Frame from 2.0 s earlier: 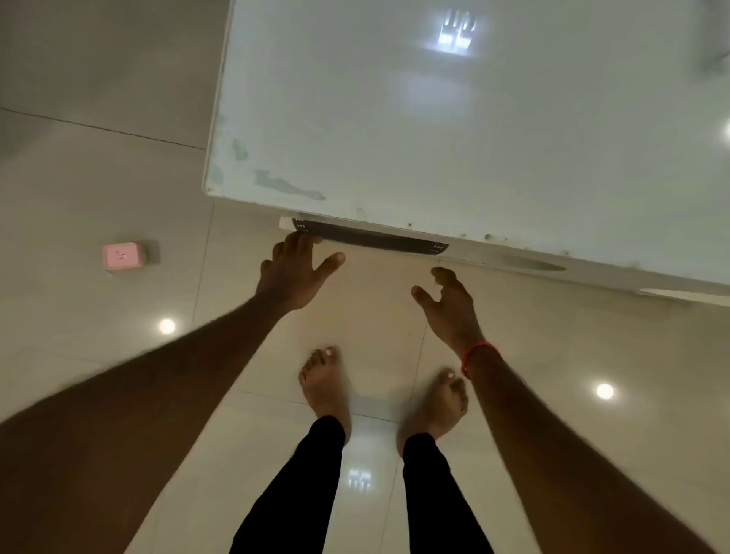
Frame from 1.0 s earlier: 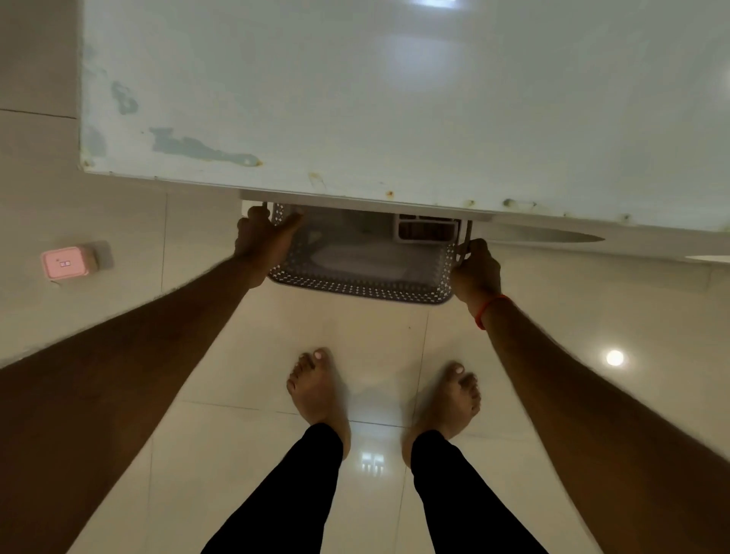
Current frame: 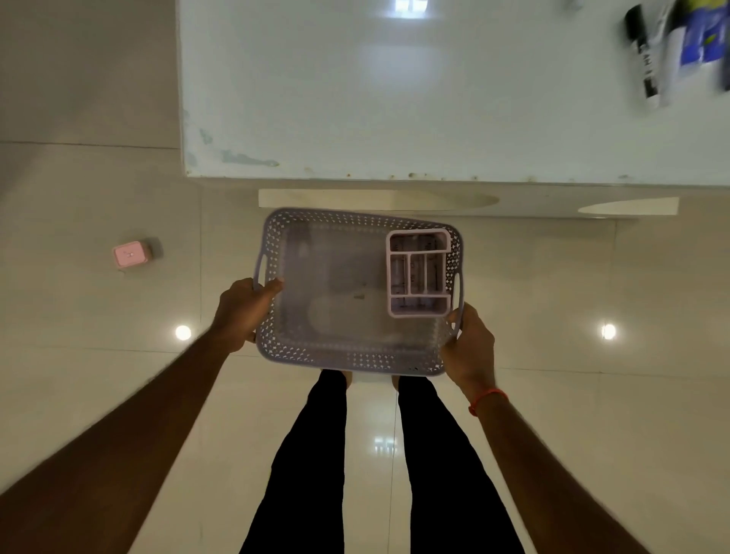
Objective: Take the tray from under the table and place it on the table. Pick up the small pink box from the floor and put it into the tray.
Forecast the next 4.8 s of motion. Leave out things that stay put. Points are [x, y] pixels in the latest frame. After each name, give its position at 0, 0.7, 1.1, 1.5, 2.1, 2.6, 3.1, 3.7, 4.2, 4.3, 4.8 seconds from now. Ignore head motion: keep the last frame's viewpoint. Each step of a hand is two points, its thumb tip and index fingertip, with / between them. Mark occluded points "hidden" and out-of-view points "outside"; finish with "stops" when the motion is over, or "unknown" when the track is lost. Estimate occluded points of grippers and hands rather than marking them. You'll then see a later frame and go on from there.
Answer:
gray perforated tray with organizer: [358, 292] [357, 210] [358, 93] [358, 54] [363, 49] stops
left hand: [283, 276]/[273, 295] [251, 178]/[246, 208] [244, 65]/[236, 77] [260, 56]/[228, 25] [278, 72]/[207, 14] [301, 32]/outside unknown
right hand: [449, 330]/[449, 323] [471, 235]/[473, 224] [485, 107]/[484, 95] [440, 59]/outside [422, 59]/outside [442, 75]/outside unknown

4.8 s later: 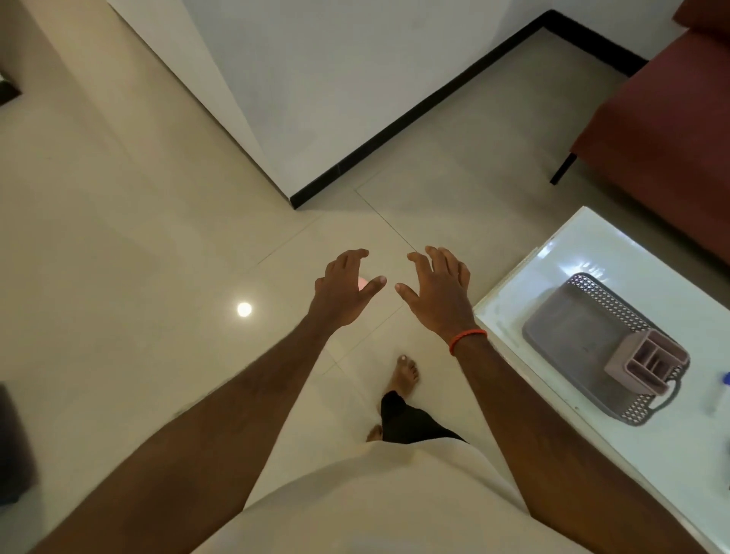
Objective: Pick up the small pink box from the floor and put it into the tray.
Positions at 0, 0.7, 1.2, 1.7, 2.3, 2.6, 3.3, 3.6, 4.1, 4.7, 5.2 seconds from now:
small pink box: [363, 282] [363, 282] [363, 282] [363, 282] [360, 284] [366, 277] [423, 249] [480, 251] [577, 278] [575, 294] [579, 294]
left hand: [384, 276]/[364, 252] [366, 236]/[351, 227] [354, 255]/[345, 251] [359, 274]/[352, 271] [364, 273]/[363, 278] [365, 261]/[369, 267] [426, 233]/[428, 236] [486, 231]/[484, 237] [582, 276]/[581, 283] [572, 300]/[566, 296] [571, 303]/[564, 297]
right hand: [399, 284]/[413, 257] [378, 244]/[390, 230] [363, 263]/[374, 253] [359, 280]/[368, 273] [357, 290]/[364, 279] [363, 287]/[372, 272] [415, 259]/[434, 248] [462, 258]/[485, 250] [560, 284]/[581, 288] [564, 299]/[575, 299] [559, 298]/[577, 299]

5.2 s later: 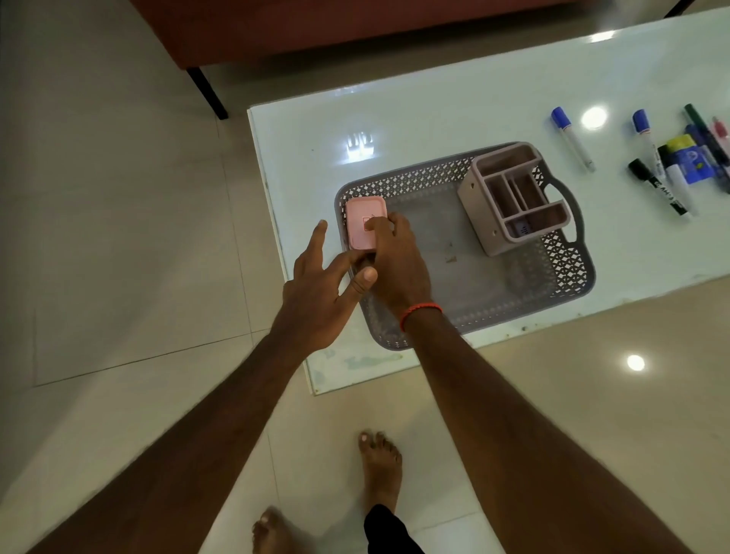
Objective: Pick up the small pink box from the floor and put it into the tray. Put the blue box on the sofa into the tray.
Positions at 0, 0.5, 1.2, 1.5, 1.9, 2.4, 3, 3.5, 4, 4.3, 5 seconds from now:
small pink box: [366, 222] [362, 223] [549, 256] [545, 269] stops
left hand: [373, 266]/[359, 246] [376, 277]/[360, 255] [388, 292]/[369, 273] [378, 301]/[363, 271] [306, 345]/[297, 281] unknown
right hand: [356, 251]/[373, 225] [359, 257]/[359, 212] [522, 282]/[521, 268] [477, 287]/[497, 276] [366, 325]/[391, 302] unknown

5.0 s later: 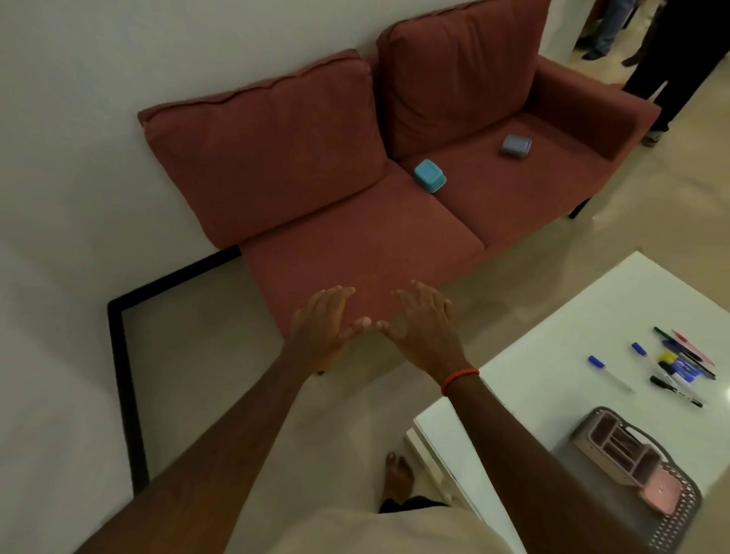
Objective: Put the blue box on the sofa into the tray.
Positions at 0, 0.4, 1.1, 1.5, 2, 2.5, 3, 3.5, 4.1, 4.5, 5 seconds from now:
blue box with white lid: [430, 176] [430, 176] [430, 176] [430, 176] [430, 176] [430, 176] [430, 176] [432, 174] [455, 151] [485, 139] [542, 169]
left hand: [367, 318]/[350, 289] [361, 258]/[353, 242] [409, 189]/[407, 177] [455, 169]/[447, 162] [455, 145]/[443, 142] [448, 141]/[437, 141] [441, 161]/[429, 165] [435, 164]/[421, 160] [456, 146]/[442, 145] [476, 130]/[470, 135] [522, 163]/[527, 160]
right hand: [381, 323]/[397, 294] [370, 268]/[387, 254] [412, 202]/[431, 192] [458, 173]/[473, 167] [457, 155]/[466, 148] [453, 142]/[457, 145] [441, 175]/[449, 175] [437, 180]/[444, 177] [460, 152]/[465, 151] [486, 153]/[497, 143] [532, 182]/[550, 173]

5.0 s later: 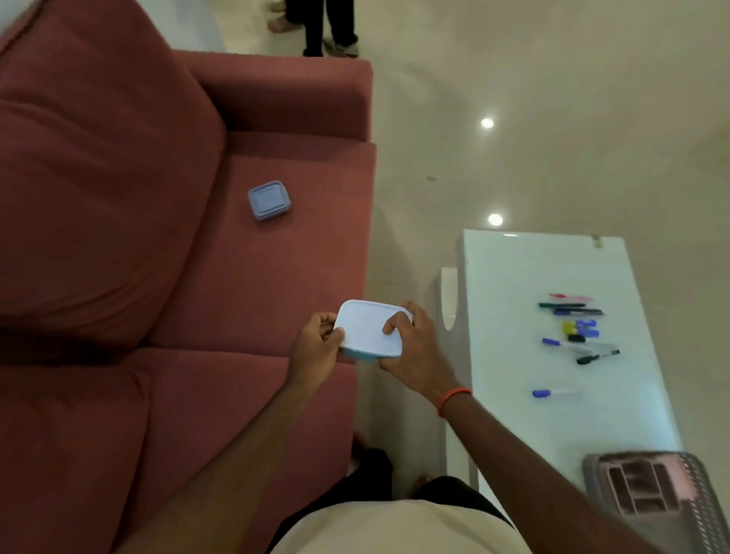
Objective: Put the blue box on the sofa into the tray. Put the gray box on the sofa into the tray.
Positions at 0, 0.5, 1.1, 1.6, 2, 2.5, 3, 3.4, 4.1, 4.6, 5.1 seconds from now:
blue box with white lid: [372, 329] [505, 405] [663, 532] outside outside outside outside outside outside outside hidden
left hand: [337, 333]/[338, 323] [486, 399]/[482, 385] [661, 508]/[651, 483] outside outside outside outside outside [577, 392]/[545, 367] [468, 293]/[446, 292] [415, 238]/[409, 248]
right hand: [377, 360]/[387, 328] [512, 446]/[531, 411] outside/[691, 550] outside outside outside outside outside [573, 391]/[583, 379] [475, 293]/[468, 284] [423, 232]/[415, 227]

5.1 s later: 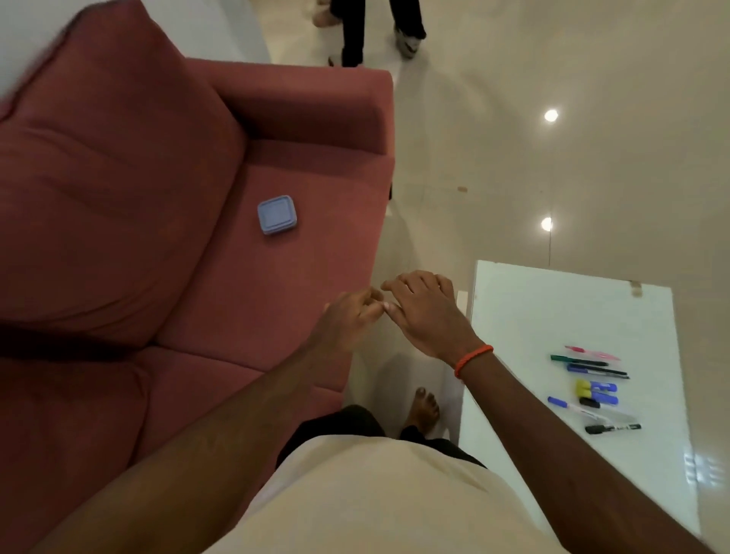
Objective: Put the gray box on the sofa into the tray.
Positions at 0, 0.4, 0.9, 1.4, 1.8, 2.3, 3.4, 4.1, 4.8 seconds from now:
gray square box: [276, 215] [276, 215] [276, 215] [276, 215] [277, 213] [294, 214] [404, 259] [498, 375] outside
left hand: [383, 300]/[381, 305] [343, 266]/[334, 268] [288, 224]/[278, 226] [264, 215]/[252, 220] [274, 213]/[261, 215] [283, 212]/[273, 211] [392, 259]/[377, 253] [485, 367]/[475, 349] outside/[579, 520]
right hand: [387, 299]/[386, 287] [356, 252]/[361, 238] [309, 213]/[316, 205] [294, 201]/[304, 198] [277, 215]/[285, 211] [302, 218]/[304, 212] [417, 288]/[442, 253] [484, 409]/[538, 399] outside

